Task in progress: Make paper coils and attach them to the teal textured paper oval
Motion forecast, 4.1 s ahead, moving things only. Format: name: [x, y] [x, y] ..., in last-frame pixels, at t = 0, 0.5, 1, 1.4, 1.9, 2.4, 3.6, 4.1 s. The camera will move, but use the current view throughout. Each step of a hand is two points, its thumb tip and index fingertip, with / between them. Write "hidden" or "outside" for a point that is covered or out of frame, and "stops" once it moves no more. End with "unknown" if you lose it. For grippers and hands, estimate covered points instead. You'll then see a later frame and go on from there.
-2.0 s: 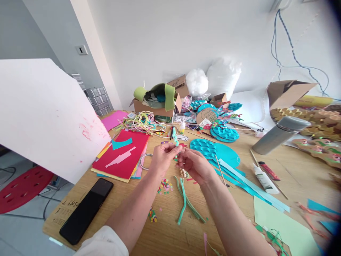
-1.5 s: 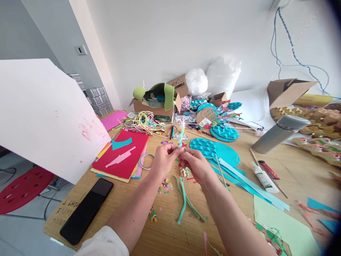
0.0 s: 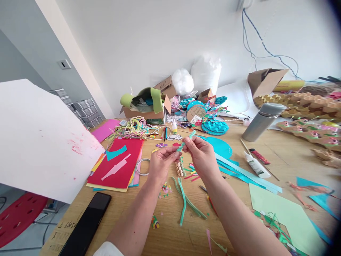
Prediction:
mint green twisted paper coil: [184, 144] [184, 144] [183, 144] [183, 145] [183, 148] [183, 149] [181, 151] [180, 149]
left hand: [181, 152]/[179, 148] [182, 152]/[181, 152] [182, 152]/[182, 156] [182, 152]/[182, 155] [187, 157]/[183, 162] [184, 157]/[181, 162] [185, 157]/[181, 159] [181, 153]/[179, 157]
right hand: [184, 138]/[185, 146] [182, 138]/[183, 147] [177, 143]/[183, 152] [176, 144]/[182, 152] [181, 140]/[186, 151] [183, 140]/[188, 150] [176, 148]/[183, 156] [176, 145]/[183, 154]

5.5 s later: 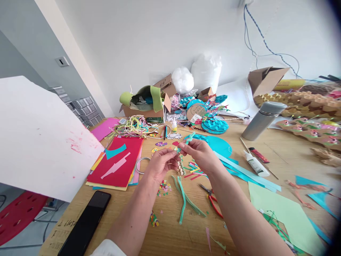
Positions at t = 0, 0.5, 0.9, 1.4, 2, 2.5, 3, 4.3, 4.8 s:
mint green twisted paper coil: [181, 148] [181, 145] [179, 149] [170, 153] [171, 159] [186, 160] [185, 164] stops
left hand: [179, 152]/[178, 154] [179, 150]/[178, 153] [177, 148]/[176, 146] [172, 147]/[170, 146] [169, 144]/[168, 146] [168, 143]/[167, 142] [169, 145]/[169, 144] [169, 145]/[170, 144] [164, 144]/[165, 141]
right hand: [177, 145]/[181, 151] [178, 143]/[181, 145] [175, 148]/[180, 153] [170, 156]/[173, 159] [172, 160]/[176, 164] [191, 163]/[191, 167] [189, 167]/[191, 171] [184, 162]/[189, 168] [178, 187]/[184, 188]

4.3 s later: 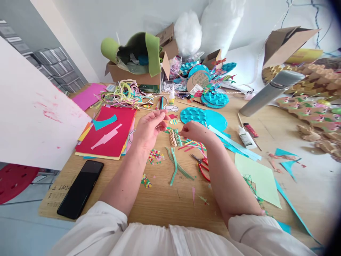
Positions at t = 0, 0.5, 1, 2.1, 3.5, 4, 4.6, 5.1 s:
long mint green paper strip: [175, 166] [174, 169] [178, 164] [179, 130] [226, 85] [189, 109] [189, 110] [200, 144]
thin wooden skewer: [207, 125] [207, 125] [207, 125] [231, 104] [171, 129] [145, 111] [175, 117] [172, 114]
left hand: [167, 114]/[168, 113] [162, 111]/[163, 109] [181, 128]/[180, 125] [160, 107]/[162, 106] [167, 106]/[173, 108] [127, 97]/[135, 92] [176, 124]/[181, 119] [172, 120]/[172, 115]
right hand: [179, 134]/[184, 140] [171, 157]/[176, 157] [176, 145]/[179, 156] [228, 100]/[222, 109] [210, 94]/[194, 98] [181, 111]/[180, 125] [184, 113]/[184, 127] [173, 117]/[174, 134]

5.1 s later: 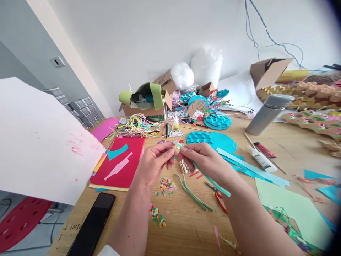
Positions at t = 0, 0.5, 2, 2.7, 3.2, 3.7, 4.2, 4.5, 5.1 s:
long mint green paper strip: [204, 174] [206, 175] [208, 177] [211, 179] [213, 186] [215, 187] [215, 184] [214, 185] [197, 174]
thin wooden skewer: [176, 146] [178, 144] [181, 144] [183, 143] [183, 144] [180, 149] [180, 149] [180, 149] [177, 147]
left hand: [178, 151]/[178, 146] [178, 151]/[178, 146] [180, 150]/[181, 143] [179, 151]/[187, 144] [182, 150]/[184, 145] [181, 150]/[177, 148] [181, 151]/[177, 150] [180, 150]/[178, 150] [179, 148]/[175, 149]
right hand: [178, 148]/[181, 163] [177, 146]/[179, 153] [178, 145]/[182, 153] [179, 145]/[187, 154] [182, 146]/[184, 154] [180, 153]/[179, 158] [180, 153]/[181, 159] [181, 153]/[181, 159] [181, 149]/[179, 150]

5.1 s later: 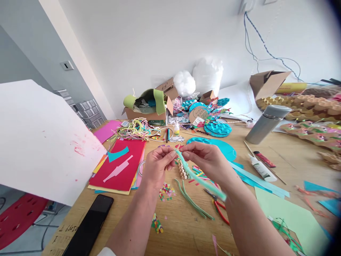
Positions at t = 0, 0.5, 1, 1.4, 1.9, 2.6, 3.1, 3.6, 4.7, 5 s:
long mint green paper strip: [196, 178] [185, 175] [170, 156] [161, 143] [167, 150] [172, 165] [172, 158] [189, 138] [183, 148] [193, 151]
thin wooden skewer: [177, 151] [180, 152] [180, 152] [182, 152] [183, 159] [180, 176] [171, 169] [181, 152] [195, 156] [200, 156]
left hand: [179, 152]/[175, 152] [184, 155]/[180, 156] [182, 154]/[180, 154] [182, 153]/[182, 153] [187, 156]/[186, 155] [192, 162]/[189, 158] [170, 148]/[167, 147] [175, 150]/[173, 148] [179, 158]/[182, 159] [179, 159]/[183, 161]
right hand: [181, 153]/[179, 154] [182, 156]/[183, 155] [181, 155]/[183, 155] [181, 152]/[182, 153] [188, 154]/[189, 156] [190, 160]/[188, 156] [168, 162]/[169, 163] [183, 154]/[180, 159] [180, 159]/[180, 153] [181, 155]/[180, 158]

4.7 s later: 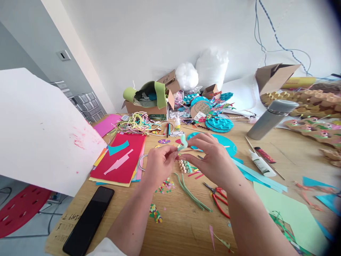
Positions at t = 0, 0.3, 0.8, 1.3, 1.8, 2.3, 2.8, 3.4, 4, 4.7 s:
long mint green paper strip: [184, 142] [195, 145] [196, 149] [186, 160] [193, 143] [195, 148] [193, 171] [196, 140] [198, 151] [191, 169]
thin wooden skewer: [196, 150] [201, 151] [218, 148] [220, 150] [219, 150] [218, 147] [217, 147] [203, 150] [219, 148] [217, 154]
left hand: [179, 152]/[183, 153] [180, 153]/[183, 155] [178, 147]/[179, 154] [176, 144]/[174, 154] [177, 150]/[181, 148] [176, 148]/[178, 149] [174, 146]/[175, 153] [177, 151]/[180, 149] [176, 149]/[176, 152] [173, 146]/[171, 156]
right hand: [181, 153]/[181, 147] [182, 149]/[181, 152] [185, 148]/[179, 152] [185, 152]/[176, 154] [182, 150]/[177, 150] [182, 150]/[178, 152] [183, 154]/[175, 155] [180, 152]/[178, 149] [181, 152]/[179, 154] [182, 159]/[172, 159]

